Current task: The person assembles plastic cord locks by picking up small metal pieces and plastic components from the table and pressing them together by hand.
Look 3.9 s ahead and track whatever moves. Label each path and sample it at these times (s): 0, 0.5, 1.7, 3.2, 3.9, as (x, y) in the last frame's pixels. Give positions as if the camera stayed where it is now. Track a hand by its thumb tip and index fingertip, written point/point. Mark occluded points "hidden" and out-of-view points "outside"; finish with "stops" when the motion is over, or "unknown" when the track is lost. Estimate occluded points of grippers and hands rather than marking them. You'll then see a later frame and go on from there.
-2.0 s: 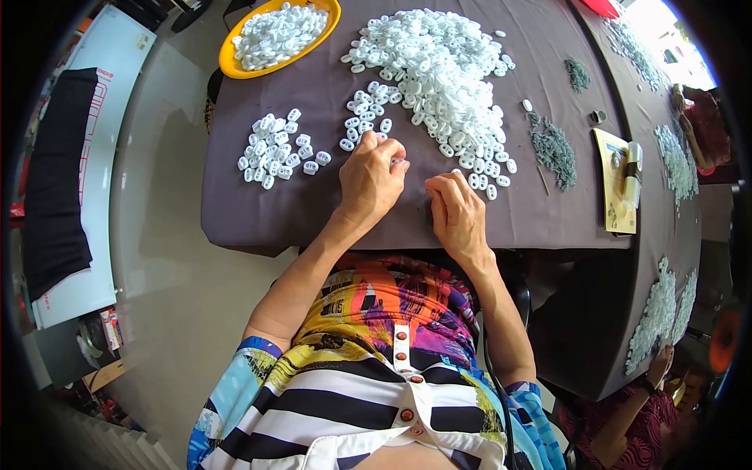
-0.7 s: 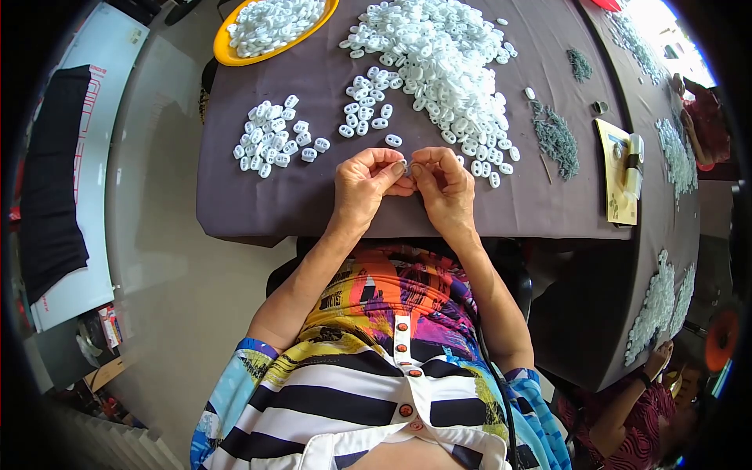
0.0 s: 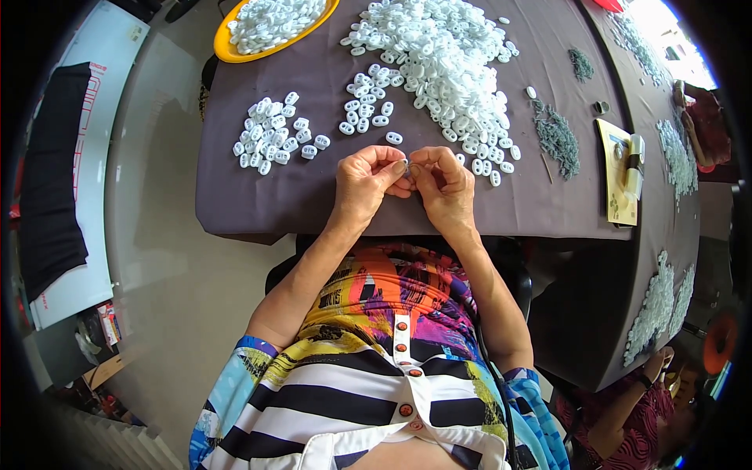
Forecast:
white plastic cord lock half with metal insert: (403, 162) hidden (385, 150) (393, 150) (393, 151)
white oval plastic cord lock half: (394, 137) (394, 137) hidden (400, 161) (403, 164)
small metal spring clip: (408, 167) hidden (388, 153) (398, 147) (398, 148)
left hand: (405, 160)/(406, 156) (406, 166)/(409, 162) (380, 147)/(382, 138) (387, 145)/(390, 140) (388, 147)/(389, 141)
right hand: (416, 166)/(418, 160) (415, 169)/(411, 161) (401, 140)/(401, 131) (411, 164)/(410, 160) (411, 167)/(407, 152)

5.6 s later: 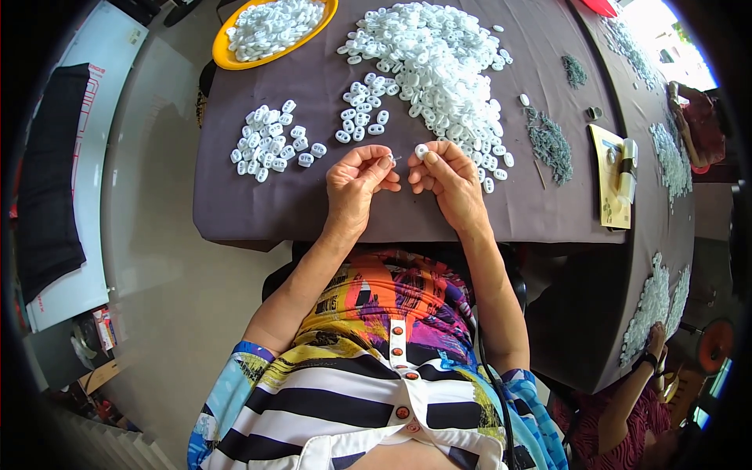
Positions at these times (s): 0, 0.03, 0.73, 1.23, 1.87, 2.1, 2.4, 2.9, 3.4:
white oval plastic cord lock half: (422, 150) (422, 150) (413, 157) (411, 160) (414, 153) (411, 155) stops
right hand: (430, 149)/(420, 151) (430, 149)/(421, 151) (420, 161)/(416, 155) (414, 168)/(414, 154) (419, 158)/(414, 153) (416, 159)/(415, 152) stops

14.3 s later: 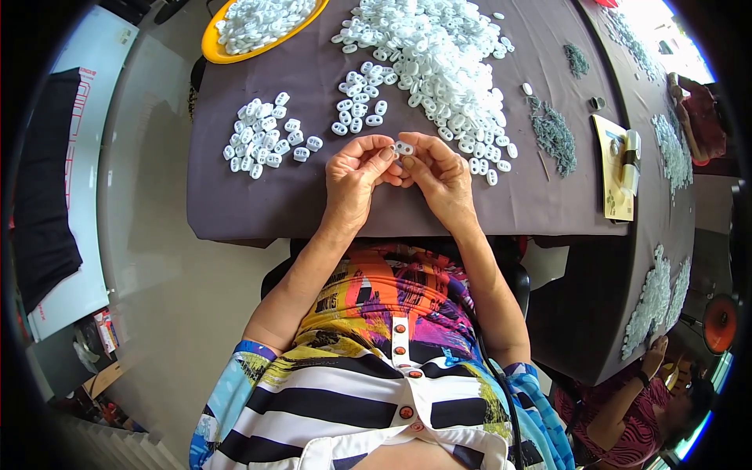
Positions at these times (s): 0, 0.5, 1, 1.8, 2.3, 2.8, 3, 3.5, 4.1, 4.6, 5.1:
left hand: (388, 149)/(391, 143) (389, 149)/(391, 143) (392, 150)/(395, 146) (392, 150)/(394, 145) (393, 150)/(394, 146) (395, 150)/(397, 144) (393, 146)/(396, 144) (396, 147)/(399, 146) (400, 148)/(404, 149) stops

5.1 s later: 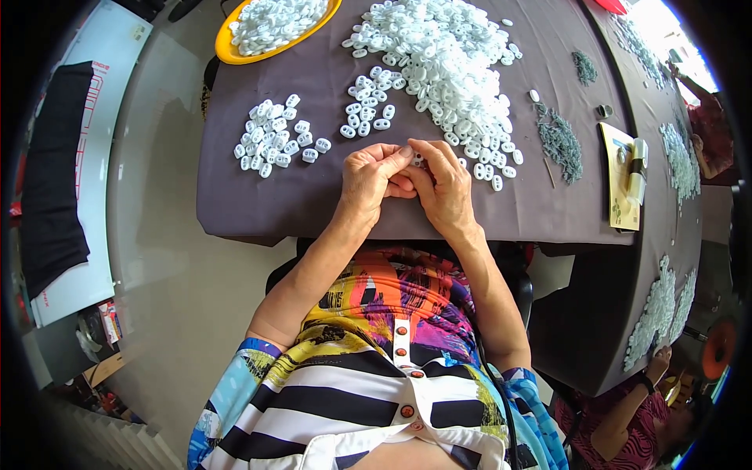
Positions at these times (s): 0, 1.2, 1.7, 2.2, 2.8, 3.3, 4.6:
white plastic cord lock half with metal insert: hidden hidden hidden hidden (380, 165) (334, 153) (323, 149)
white oval plastic cord lock half: (417, 159) (409, 162) (400, 169) (391, 167) (381, 165) (335, 152) (323, 148)
left hand: (408, 146)/(410, 155) (400, 150)/(408, 161) (391, 156)/(405, 164) (392, 155)/(406, 166) (373, 154)/(376, 171) (331, 145)/(330, 161) (395, 156)/(390, 152)
right hand: (412, 168)/(413, 141) (409, 169)/(407, 148) (402, 176)/(401, 162) (399, 177)/(401, 160) (554, 154)/(552, 147) stops

